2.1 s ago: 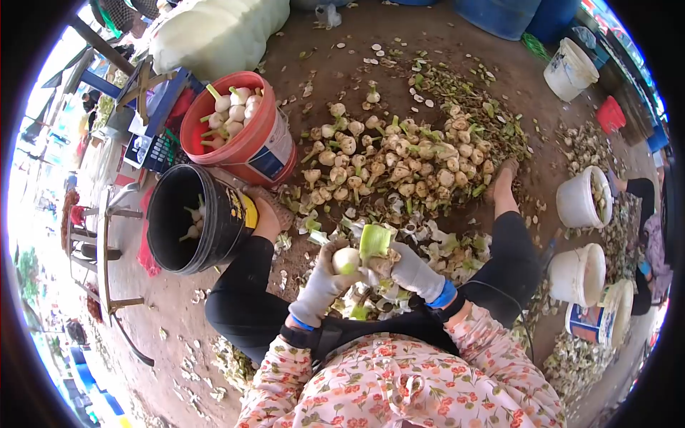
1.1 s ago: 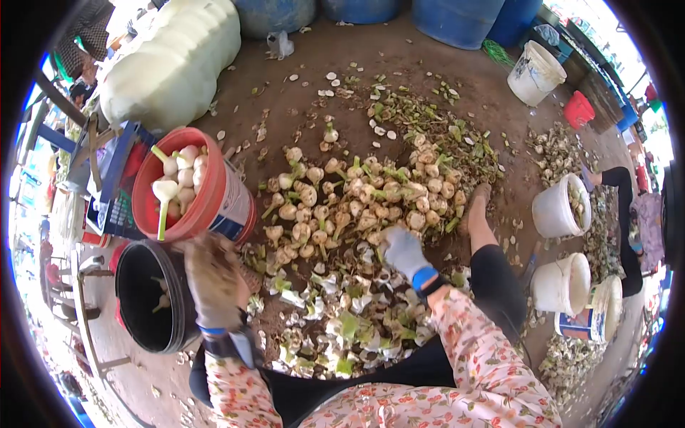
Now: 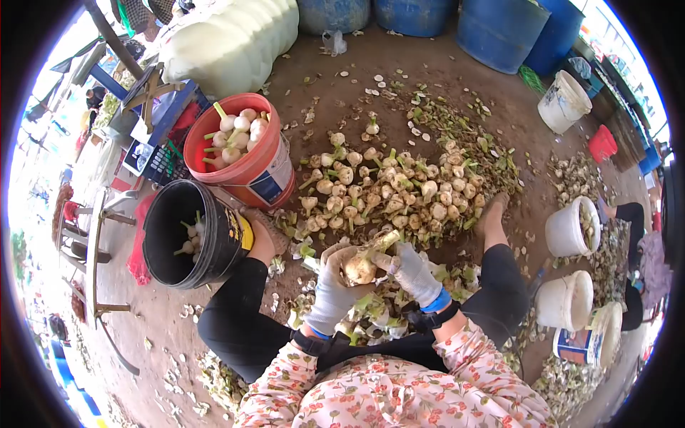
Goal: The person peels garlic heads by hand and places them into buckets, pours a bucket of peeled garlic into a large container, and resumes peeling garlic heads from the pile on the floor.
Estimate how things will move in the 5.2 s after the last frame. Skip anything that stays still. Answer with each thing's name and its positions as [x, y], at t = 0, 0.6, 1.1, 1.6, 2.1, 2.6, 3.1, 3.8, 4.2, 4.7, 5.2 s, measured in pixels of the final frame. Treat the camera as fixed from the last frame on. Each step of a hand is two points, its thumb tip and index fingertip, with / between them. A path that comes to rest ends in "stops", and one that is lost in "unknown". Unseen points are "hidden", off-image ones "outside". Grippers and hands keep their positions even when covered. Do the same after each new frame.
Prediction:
garlic head with green stem: [361, 269] [342, 274] [341, 278] [305, 273] [218, 150] [237, 124] hidden hidden hidden hidden hidden
garlic head with green stem: hidden hidden hidden hidden hidden [410, 204] [369, 260] [347, 277] [352, 278] [298, 289] [318, 299]
left hand: [371, 285]/[353, 251] [313, 267]/[355, 271] [349, 278]/[336, 257] [296, 265]/[314, 255] [232, 171]/[249, 167] [366, 241]/[366, 239] [377, 276]/[363, 245] [328, 272]/[358, 264] [353, 291]/[340, 262] [284, 273]/[314, 268] [289, 292]/[310, 269]
right hand: [374, 255]/[372, 254] [373, 270]/[371, 258] [364, 294]/[355, 290] [407, 300]/[378, 284] [405, 251]/[407, 248] [406, 208]/[412, 196] [376, 245]/[376, 246] [378, 270]/[375, 261] [371, 306]/[362, 303] [429, 347]/[400, 315] [336, 322]/[345, 298]

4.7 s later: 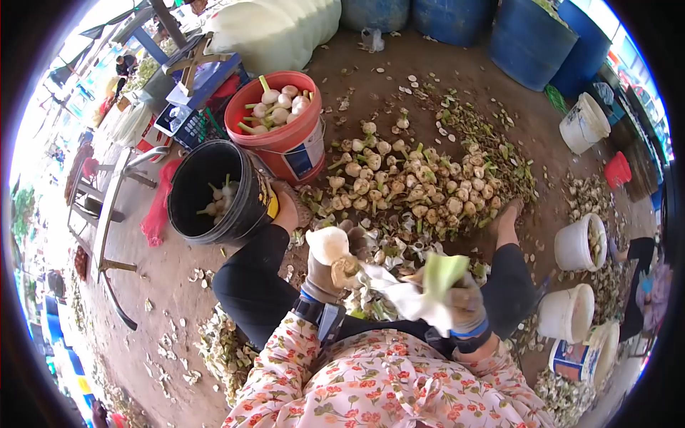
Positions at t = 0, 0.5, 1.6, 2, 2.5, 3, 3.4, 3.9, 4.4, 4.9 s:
red plastic bucket: [276, 125] [276, 125] [276, 125] [273, 124] [268, 105] [264, 81] [304, 20] outside outside outside
garlic head with green stem: [327, 245] [354, 244] [280, 71] hidden hidden hidden hidden hidden hidden hidden
left hand: [317, 229]/[346, 226] [328, 233]/[347, 220] [280, 94]/[294, 100] [333, 100]/[332, 102] [225, 112]/[226, 117] [173, 71]/[171, 80] outside outside/[244, 0] outside outside
right hand: [454, 294]/[428, 264] [370, 264]/[382, 241] [397, 168]/[380, 155] [326, 116]/[329, 119] [306, 98]/[303, 101] [277, 78]/[275, 81] [322, 13]/[318, 17] outside outside outside

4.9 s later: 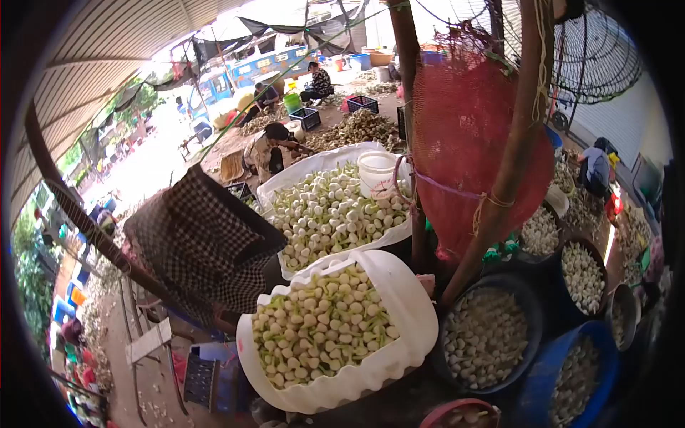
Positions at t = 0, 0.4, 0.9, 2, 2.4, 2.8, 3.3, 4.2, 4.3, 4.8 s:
red plastic bucket: [460, 416] outside outside [306, 378] [308, 336] [262, 356] outside outside outside outside
left hand: [284, 423]/[282, 422] outside outside [251, 424]/[260, 420] [270, 342]/[264, 341] [219, 376]/[217, 373] outside outside outside unknown
right hand: [483, 357]/[474, 361] [415, 421]/[408, 424] outside [283, 376]/[292, 366] [316, 317]/[316, 318] [273, 343]/[271, 338] outside outside outside outside

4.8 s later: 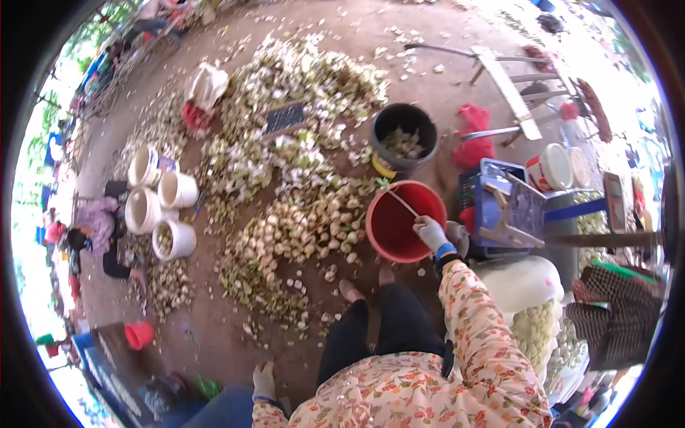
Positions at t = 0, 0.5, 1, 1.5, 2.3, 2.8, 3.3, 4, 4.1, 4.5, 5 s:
red plastic bucket: [406, 221] [409, 210] [408, 207] hidden hidden [411, 213] stops
garlic head with green stem: hidden hidden hidden hidden hidden hidden hidden hidden hidden [238, 133] [287, 119]
left hand: [272, 363]/[270, 360] [315, 330]/[314, 328] [279, 339]/[280, 338] [299, 306]/[297, 307] [257, 214]/[262, 218] [306, 213]/[313, 215] [274, 176]/[277, 179] [280, 167]/[284, 171] [279, 159]/[282, 163] [252, 127]/[250, 137] [282, 120]/[289, 122]
right hand: [416, 226]/[415, 223] [390, 229]/[390, 225] [404, 213]/[403, 212] [349, 119]/[348, 121] [257, 86]/[261, 89] [218, 119]/[222, 120] [218, 138]/[218, 136] [224, 151]/[223, 151] [220, 153]/[222, 154] [231, 130]/[230, 136] [283, 119]/[286, 125]

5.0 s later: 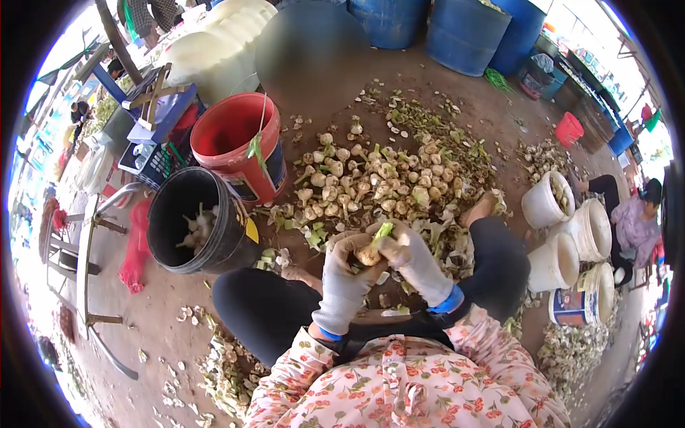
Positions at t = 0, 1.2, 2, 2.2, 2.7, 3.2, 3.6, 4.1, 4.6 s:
garlic head with green stem: [368, 254] [344, 246] [327, 247] [310, 242] hidden hidden hidden hidden hidden
garlic head with green stem: hidden hidden hidden hidden hidden [333, 224] [344, 238] [342, 236] [342, 253]
left hand: [382, 262]/[364, 240] [328, 237]/[351, 245] [315, 242]/[326, 241] [292, 238]/[302, 236] [301, 217]/[309, 218] [342, 229]/[333, 219] [355, 250]/[341, 229] [339, 237]/[340, 237] [343, 250]/[341, 247]
right hand: [377, 241]/[374, 238] [358, 242]/[357, 236] [356, 255]/[347, 258] [386, 202]/[374, 207] [363, 255]/[369, 255] [350, 225]/[350, 210] [349, 229]/[347, 229] [357, 236]/[353, 231] [362, 248]/[360, 252]

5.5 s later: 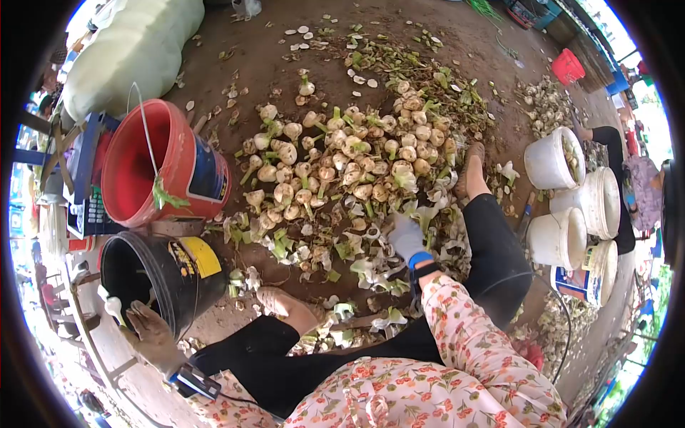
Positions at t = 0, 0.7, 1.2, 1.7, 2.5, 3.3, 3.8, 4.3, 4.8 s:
garlic head with green stem: hidden [345, 279] [341, 311] [337, 312] [297, 319] [300, 318] [301, 331] [294, 336] [244, 335]
left hand: [130, 316]/[131, 301] [353, 296]/[334, 260] [350, 325]/[333, 297] [315, 321]/[325, 295] [295, 318]/[314, 300] [280, 308]/[299, 296] [281, 318]/[299, 312] [264, 314]/[285, 314] [233, 323]/[243, 319]
right hand: [388, 234]/[391, 226] [360, 254]/[353, 252] [354, 303]/[352, 294] [356, 305]/[352, 297] [370, 346]/[350, 326] [333, 325]/[320, 297] [324, 330]/[310, 299] [313, 342]/[299, 300] [345, 340]/[341, 330]

